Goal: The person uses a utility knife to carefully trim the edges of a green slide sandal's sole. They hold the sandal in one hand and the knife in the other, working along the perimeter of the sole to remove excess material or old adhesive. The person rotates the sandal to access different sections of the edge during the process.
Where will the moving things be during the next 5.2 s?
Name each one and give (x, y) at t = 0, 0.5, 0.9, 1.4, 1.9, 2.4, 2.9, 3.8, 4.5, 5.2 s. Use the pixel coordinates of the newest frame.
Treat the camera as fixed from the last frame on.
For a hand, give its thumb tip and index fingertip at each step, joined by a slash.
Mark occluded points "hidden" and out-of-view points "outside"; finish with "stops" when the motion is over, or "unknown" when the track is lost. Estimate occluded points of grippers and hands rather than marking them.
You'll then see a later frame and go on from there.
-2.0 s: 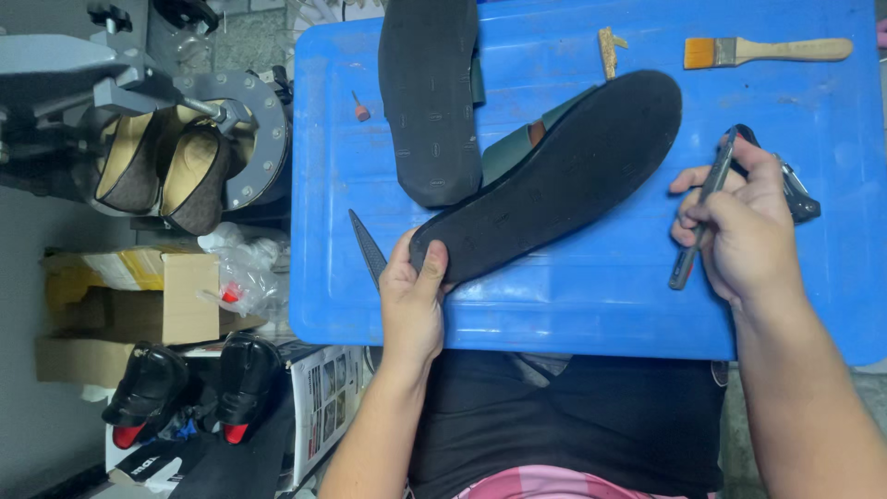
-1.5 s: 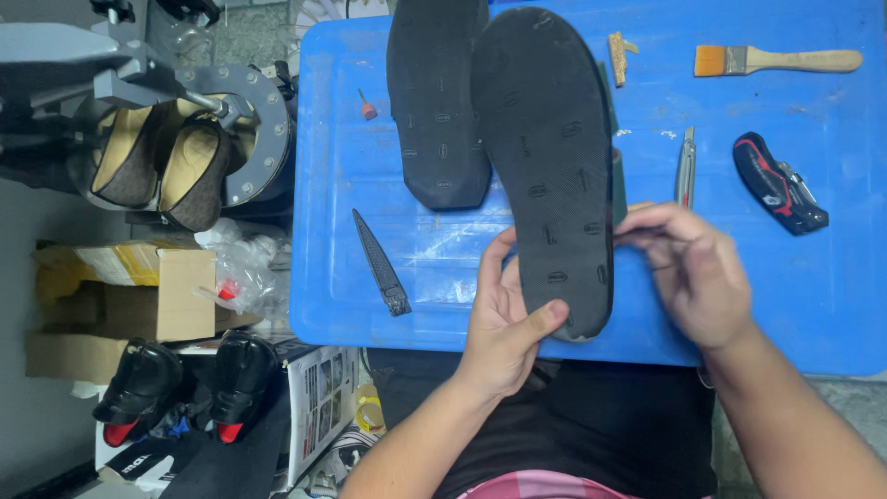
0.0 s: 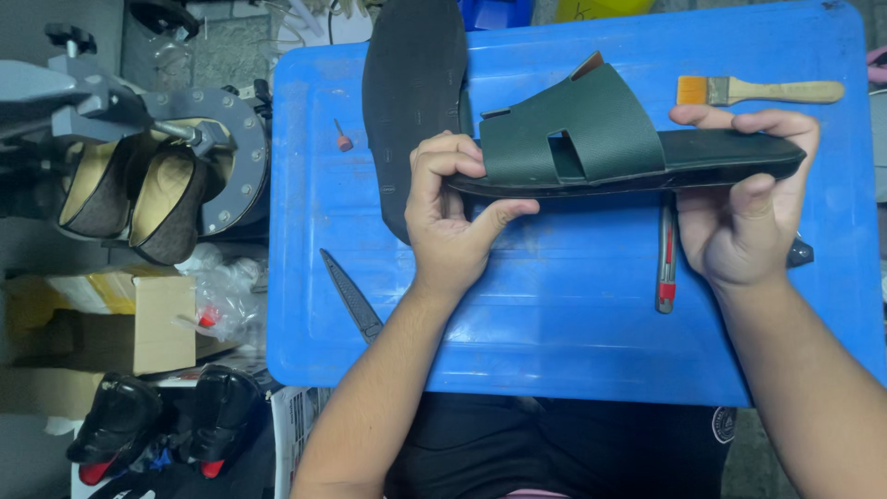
green slide sandal with trimmed sole: (624, 150) (627, 153) (660, 155) (633, 173) (634, 186) (655, 170) (686, 184) (653, 182) (472, 162) (483, 191)
left hand: (537, 209)/(481, 175) (525, 196)/(495, 154) (553, 264)/(528, 128) (561, 258)/(507, 161) (531, 246)/(498, 195) (540, 237)/(511, 209) (553, 262)/(523, 230) (517, 227)/(495, 206) (492, 225)/(434, 152) (468, 271)/(356, 190)
right hand: (762, 190)/(747, 131) (709, 180)/(769, 133) (816, 113)/(772, 108) (771, 132)/(749, 127) (757, 164)/(756, 145) (754, 162)/(799, 117) (795, 162)/(807, 100) (739, 163)/(785, 124) (610, 246)/(569, 205) (565, 257)/(576, 235)

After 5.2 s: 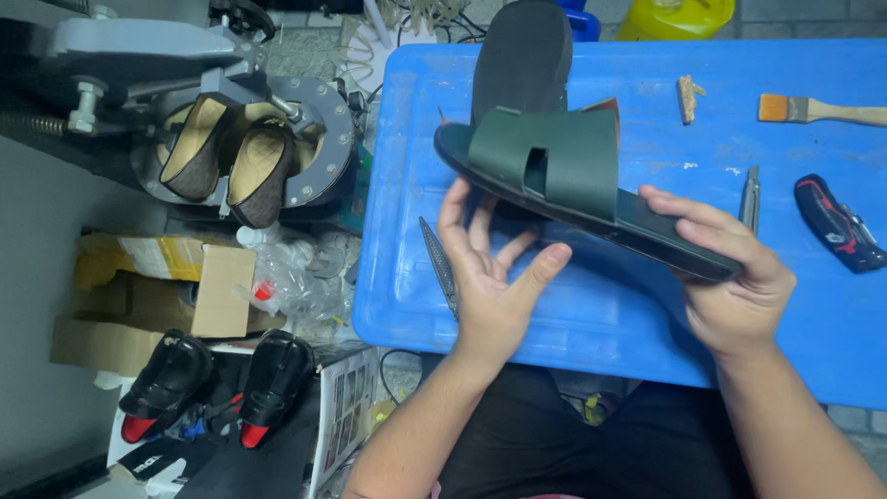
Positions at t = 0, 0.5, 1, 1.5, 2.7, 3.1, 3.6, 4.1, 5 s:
green slide sandal with trimmed sole: (582, 187) (619, 204) (544, 239) (406, 179) (557, 148) stops
green slide sandal with oversized sole: (523, 69) (523, 69) (523, 69) (523, 111) hidden hidden (801, 130) (676, 170) (679, 115)
left hand: (569, 255)/(466, 176) (546, 238)/(465, 176) (508, 262)/(496, 211) (387, 168)/(375, 144) (722, 166)/(729, 141) (228, 34)/(200, 12) outside (708, 272)/(660, 181) (653, 157)/(645, 126)
right hand: (655, 254)/(676, 229) (728, 269)/(735, 234) (600, 354)/(610, 306) (535, 182)/(574, 141) (864, 227)/outside (875, 258)/outside (816, 247)/(861, 189) (685, 269)/(737, 255) (717, 255)/(693, 202)

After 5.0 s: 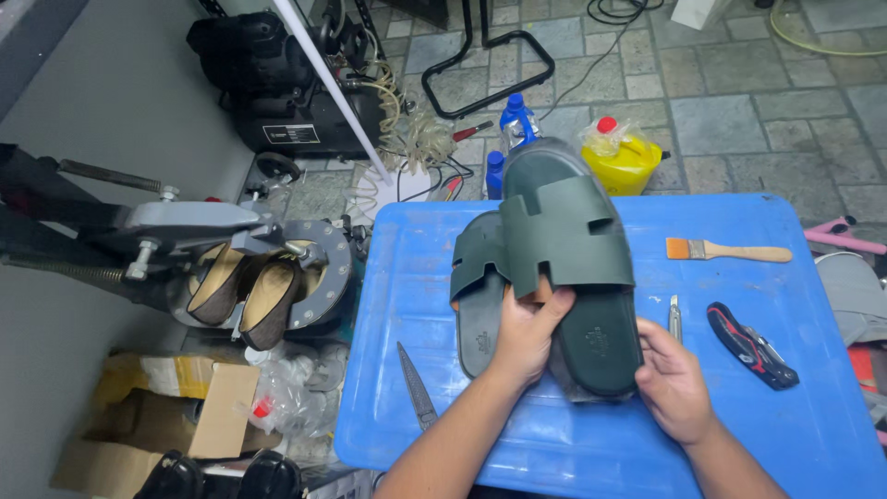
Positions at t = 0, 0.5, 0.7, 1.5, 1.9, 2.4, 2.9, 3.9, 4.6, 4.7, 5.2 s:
green slide sandal with oversized sole: (571, 266) (553, 269) (554, 269) (606, 326) (625, 414) (642, 435) (634, 425) (579, 350) (591, 335) (600, 335) (605, 354)
slim silver and red utility knife: (675, 322) (675, 322) (675, 322) (675, 322) (675, 322) (675, 322) (675, 322) (664, 344) (685, 462) (693, 456) (711, 435)
left hand: (567, 292)/(561, 264) (539, 287)/(541, 257) (552, 297)/(555, 266) (597, 388)/(573, 335) (559, 386)/(557, 316) (559, 335)/(569, 346) (548, 324)/(562, 324) (577, 367)/(589, 359) (610, 378)/(585, 339) (596, 380)/(567, 322) (490, 339)/(456, 298)
right hand: (639, 374)/(618, 323) (619, 407)/(616, 341) (635, 414)/(628, 358) (673, 375)/(677, 330) (676, 426)/(655, 363) (684, 466)/(690, 395) (673, 453)/(684, 386) (666, 364)/(672, 329) (625, 437)/(626, 393) (638, 431)/(629, 392) (659, 418)/(646, 377)

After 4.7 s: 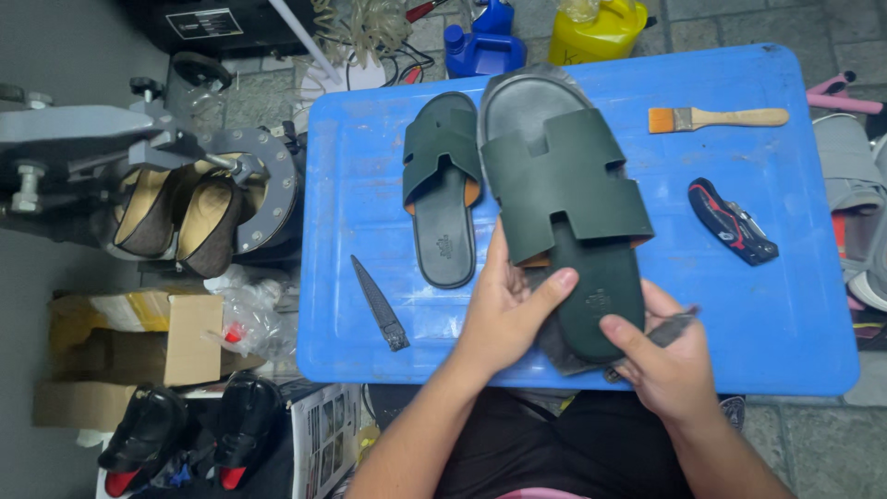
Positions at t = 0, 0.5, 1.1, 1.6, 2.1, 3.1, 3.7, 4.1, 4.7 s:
green slide sandal with trimmed sole: (442, 189) (429, 175) (436, 178) stops
green slide sandal with oversized sole: (565, 219) (576, 239) (572, 229) (561, 224) (553, 220) stops
slim silver and red utility knife: (665, 334) (685, 313) (676, 340) (666, 329) (658, 328) stops
left hand: (564, 269)/(533, 212) (460, 242)/(418, 201) (585, 259)/(594, 254) (590, 261)/(583, 251) (590, 267)/(572, 252) (594, 284)/(565, 254) (599, 292)/(566, 256) (601, 295)/(566, 257) (601, 300)/(567, 262)
right hand: (612, 316)/(605, 279) (633, 301)/(622, 263) (684, 364)/(659, 269) (657, 342)/(647, 311) (645, 333)/(642, 303) stops

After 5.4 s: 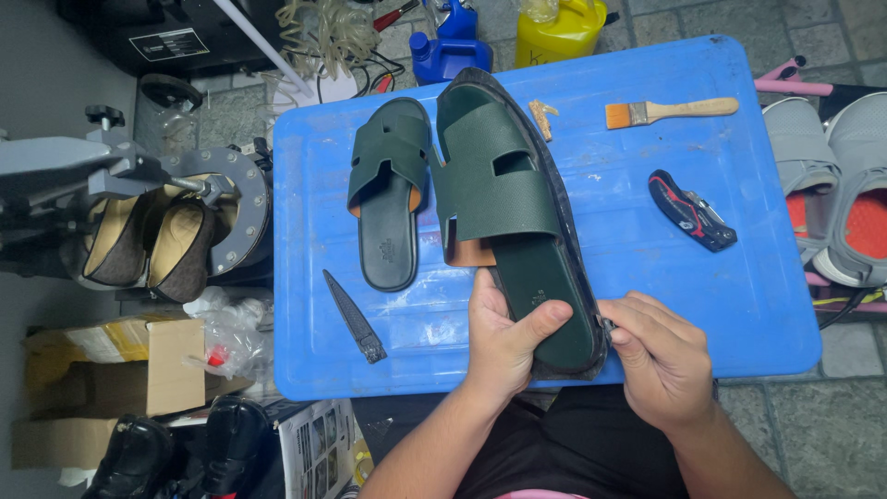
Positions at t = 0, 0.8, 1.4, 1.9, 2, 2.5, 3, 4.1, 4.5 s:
green slide sandal with oversized sole: (516, 222) (532, 224) (519, 229) (517, 229) (518, 229) (519, 234) (521, 236) (522, 246) (523, 245)
slim silver and red utility knife: (607, 326) (611, 302) (594, 312) (593, 316) (594, 316) (595, 315) (594, 311) (593, 303) (594, 303)
left hand: (565, 304)/(533, 266) (534, 293)/(536, 259) (546, 275)/(548, 260) (549, 288)/(547, 264) (550, 291)/(548, 264) (553, 300)/(548, 268) (557, 302)/(554, 272) stops
right hand: (605, 324)/(595, 299) (617, 312)/(599, 278) (595, 319)/(584, 284) (598, 322)/(586, 290) (599, 321)/(588, 288) (596, 320)/(589, 289) (596, 316)/(589, 286) (593, 310)/(582, 279) (593, 306)/(585, 278)

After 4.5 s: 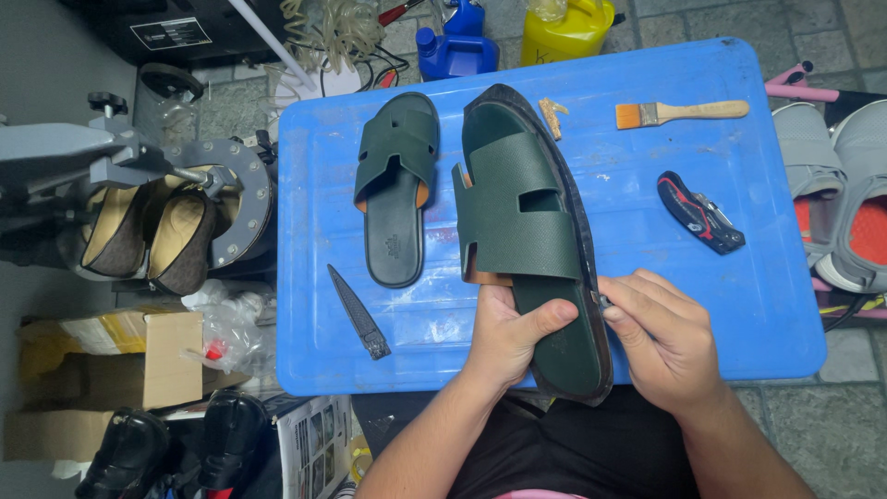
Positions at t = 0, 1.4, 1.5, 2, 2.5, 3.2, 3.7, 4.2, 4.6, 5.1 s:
green slide sandal with oversized sole: (532, 243) (538, 248) (540, 249) (537, 261) stops
slim silver and red utility knife: (603, 302) (592, 284) (595, 285) (590, 302) (590, 303) (588, 299) (586, 293) (584, 288) (582, 283) (581, 279)
left hand: (570, 307)/(560, 265) (539, 254)/(547, 292) (542, 253)/(557, 292) (557, 264)/(560, 295) (559, 272)/(562, 296) (560, 276)/(565, 297) stops
right hand: (602, 305)/(595, 277) (605, 295)/(590, 263) (608, 297)/(591, 265) (600, 313)/(590, 286) (597, 311)/(585, 286) (597, 309)/(585, 282) (596, 303)/(584, 278) (593, 296)/(584, 274) (593, 293)/(584, 268) (591, 288)/(580, 263)

